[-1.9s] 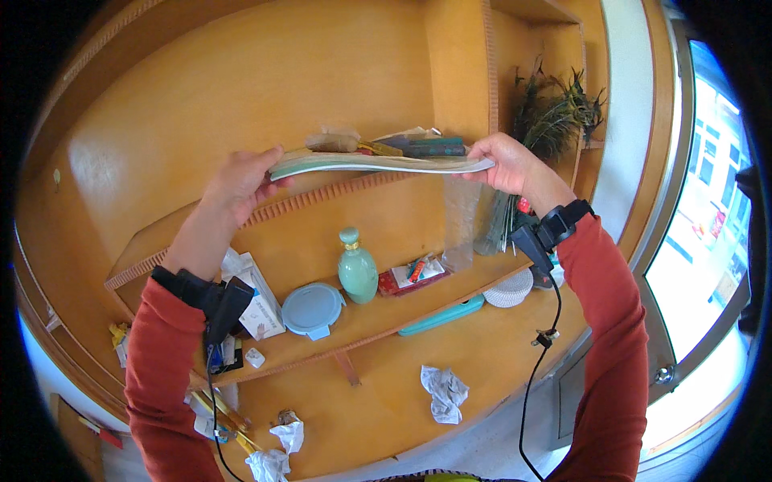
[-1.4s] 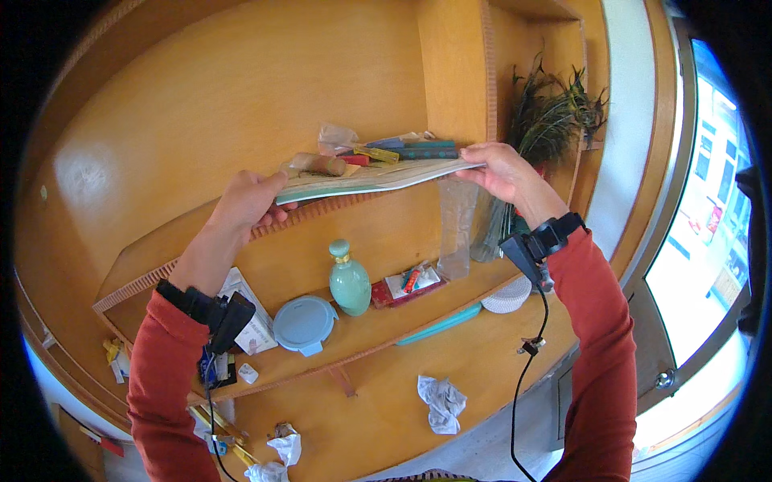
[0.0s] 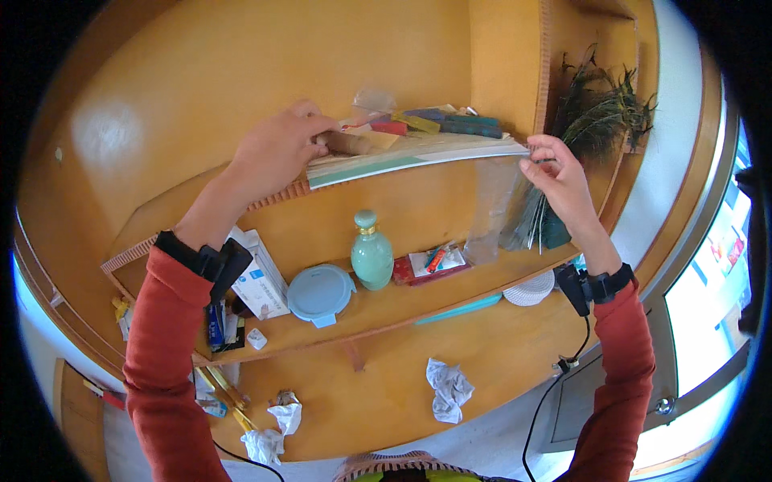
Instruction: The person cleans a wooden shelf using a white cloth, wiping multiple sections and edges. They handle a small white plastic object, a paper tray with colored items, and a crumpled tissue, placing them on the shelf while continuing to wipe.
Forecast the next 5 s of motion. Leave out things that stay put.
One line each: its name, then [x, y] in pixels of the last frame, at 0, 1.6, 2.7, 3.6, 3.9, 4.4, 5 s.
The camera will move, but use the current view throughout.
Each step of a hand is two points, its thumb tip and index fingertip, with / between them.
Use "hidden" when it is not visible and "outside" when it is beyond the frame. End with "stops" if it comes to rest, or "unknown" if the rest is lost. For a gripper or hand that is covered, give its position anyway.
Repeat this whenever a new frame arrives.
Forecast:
paper tray with colored items: [414, 145] [327, 155] stops
bunch of metal keys: [286, 396] [286, 396] [293, 393] [260, 393] [208, 202] [312, 142] hidden
right hand: [523, 163]/[530, 141] [530, 313]/[524, 293] [298, 396]/[295, 385] [271, 389]/[270, 378] [231, 193]/[223, 166] [311, 133]/[312, 122] [240, 364]/[232, 354]

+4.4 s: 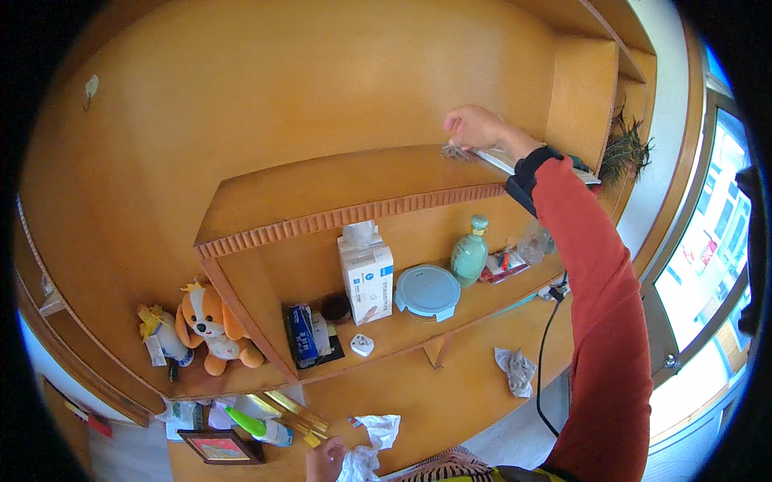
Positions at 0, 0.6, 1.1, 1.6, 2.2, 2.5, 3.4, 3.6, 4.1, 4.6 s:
small red and blue item: [355, 422] [355, 422] [355, 418] [350, 411] [393, 366] hidden hidden hidden hidden hidden
left hand: [342, 450]/[339, 444] [353, 457]/[352, 446] outside/[346, 479] outside/[338, 474] [356, 472]/[356, 463] [355, 472]/[354, 463] [369, 460]/[370, 451] [367, 459]/[368, 449] [358, 467]/[358, 458] [352, 467]/[352, 459]
right hand: [454, 143]/[449, 133] [426, 357]/[414, 349] [357, 421]/[363, 414] [350, 414]/[355, 408] [384, 353]/[382, 348] [362, 351]/[373, 334] [381, 341]/[387, 337] [370, 350]/[382, 338] [371, 353]/[385, 339] [370, 356]/[386, 344]

